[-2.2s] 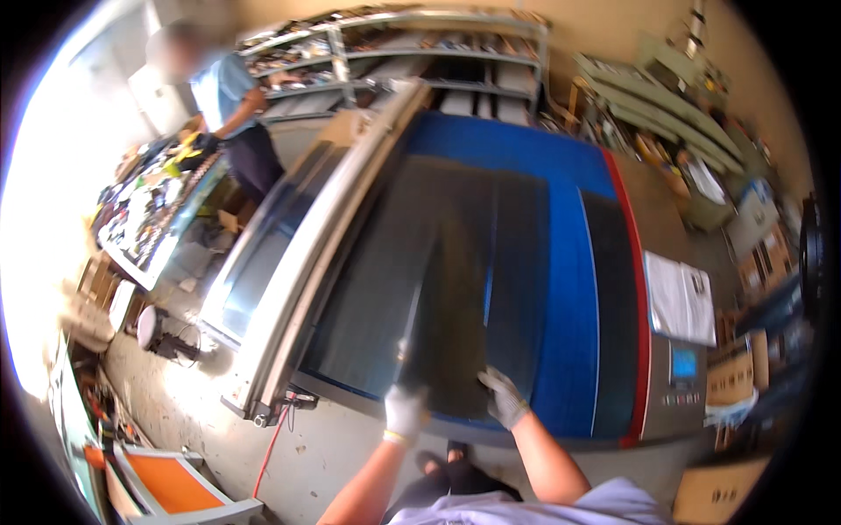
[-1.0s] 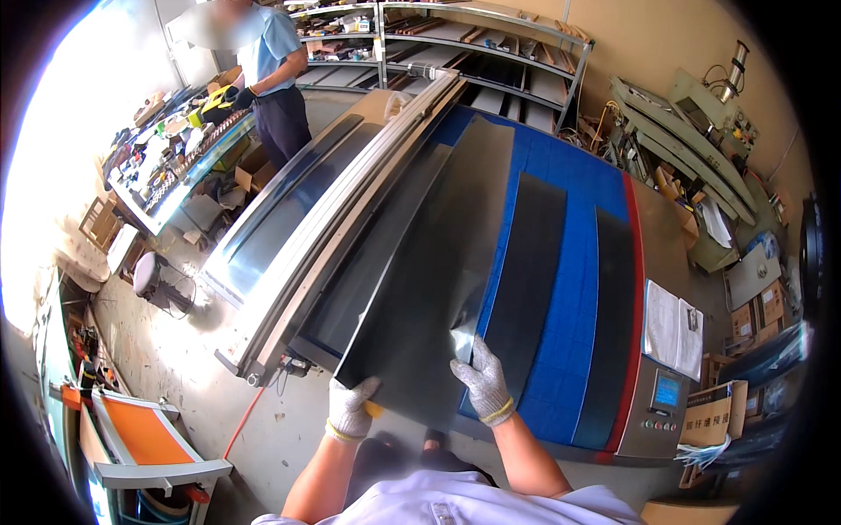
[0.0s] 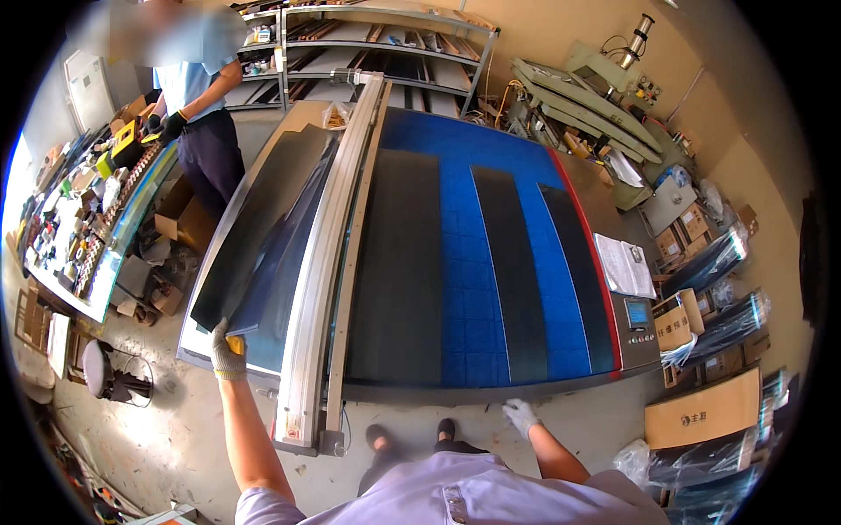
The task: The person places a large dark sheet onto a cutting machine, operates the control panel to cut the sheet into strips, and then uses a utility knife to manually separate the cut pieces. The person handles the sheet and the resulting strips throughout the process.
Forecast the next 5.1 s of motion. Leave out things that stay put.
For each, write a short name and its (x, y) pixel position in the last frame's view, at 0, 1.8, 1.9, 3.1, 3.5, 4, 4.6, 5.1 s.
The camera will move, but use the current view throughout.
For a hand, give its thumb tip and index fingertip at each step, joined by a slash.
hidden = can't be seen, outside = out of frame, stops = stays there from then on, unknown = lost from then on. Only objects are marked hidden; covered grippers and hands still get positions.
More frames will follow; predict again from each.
wide dark sheet: (260, 223) (294, 239) stops
long dark strip: (510, 269) (510, 269) (510, 269) (510, 269) (514, 264) (513, 260) (521, 274) (561, 269)
yellow and black utility knife: (236, 344) (428, 369) (427, 370) hidden (483, 356) (500, 339) hidden hidden
left hand: (220, 318)/(225, 323) (437, 377)/(422, 378) (435, 377)/(420, 378) (511, 369)/(503, 353) (494, 355)/(485, 356) (518, 341)/(496, 347) (517, 350)/(518, 351) (570, 346)/(565, 338)
right hand: (502, 407)/(506, 400) (541, 368)/(548, 361) (540, 368)/(547, 361) (494, 380)/(506, 352) (507, 379)/(515, 354) (524, 377)/(530, 357) (550, 349)/(542, 347) (588, 341)/(587, 330)

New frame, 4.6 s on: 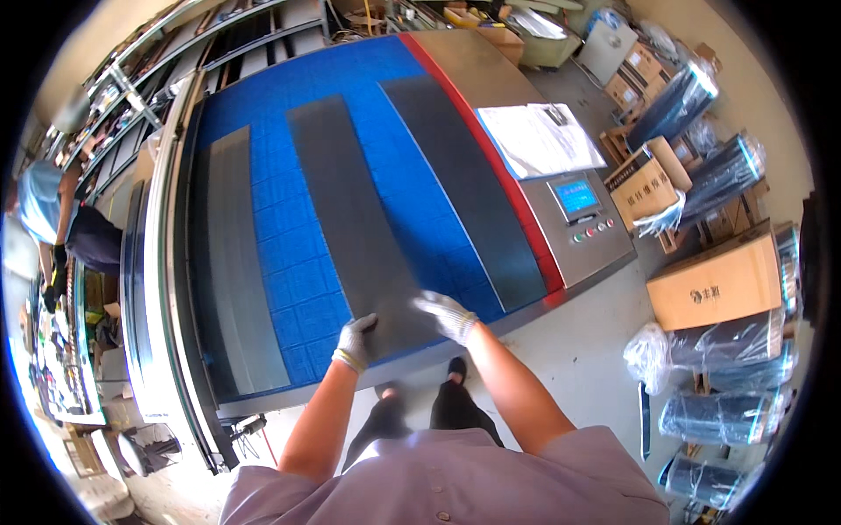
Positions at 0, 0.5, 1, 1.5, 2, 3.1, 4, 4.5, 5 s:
long dark strip: (351, 217) (404, 187) (464, 184) (458, 174) (453, 177) (442, 185) (442, 188) stops
yellow and black utility knife: hidden hidden (451, 277) (513, 260) (513, 260) (536, 243) stops
left hand: (370, 316)/(377, 314) (442, 291)/(434, 280) (467, 274)/(457, 282) (497, 261)/(482, 263) (470, 269)/(457, 280) (457, 287)/(449, 288) (457, 288)/(447, 292) (449, 292)/(439, 291) (456, 288)/(447, 290)
right hand: (412, 304)/(418, 293) (473, 273)/(470, 256) (515, 255)/(515, 242) (512, 244)/(506, 251) (513, 246)/(513, 254) (538, 231)/(532, 237) stops

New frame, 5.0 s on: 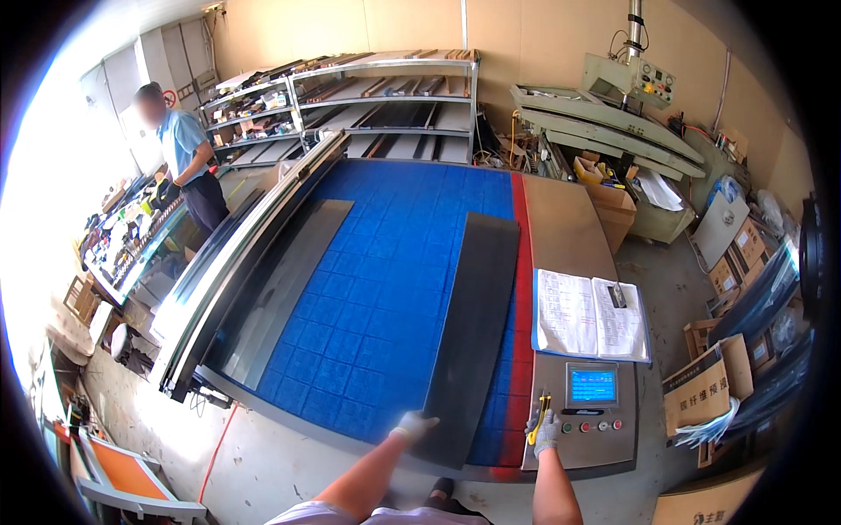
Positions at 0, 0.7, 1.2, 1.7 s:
yellow and black utility knife: (539, 420) (547, 402) (552, 397) (554, 410)
right hand: (552, 408)/(540, 414) (539, 406)/(551, 407) (547, 406)/(563, 399) (572, 427)/(585, 423)

